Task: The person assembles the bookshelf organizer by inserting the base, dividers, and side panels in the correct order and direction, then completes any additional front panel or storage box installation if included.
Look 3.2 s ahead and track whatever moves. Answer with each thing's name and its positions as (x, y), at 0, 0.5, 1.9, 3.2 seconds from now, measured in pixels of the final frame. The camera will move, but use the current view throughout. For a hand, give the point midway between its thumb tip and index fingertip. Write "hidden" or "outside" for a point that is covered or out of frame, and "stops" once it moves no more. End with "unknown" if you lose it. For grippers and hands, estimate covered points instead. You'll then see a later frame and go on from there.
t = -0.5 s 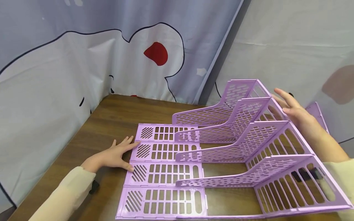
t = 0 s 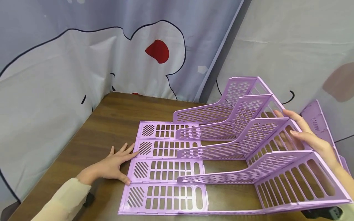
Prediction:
left hand: (135, 165) (135, 165) (175, 154) (176, 158)

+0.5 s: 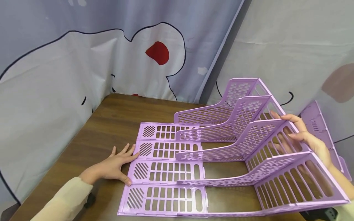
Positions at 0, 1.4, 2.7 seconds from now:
left hand: (135, 165) (175, 155) (176, 159)

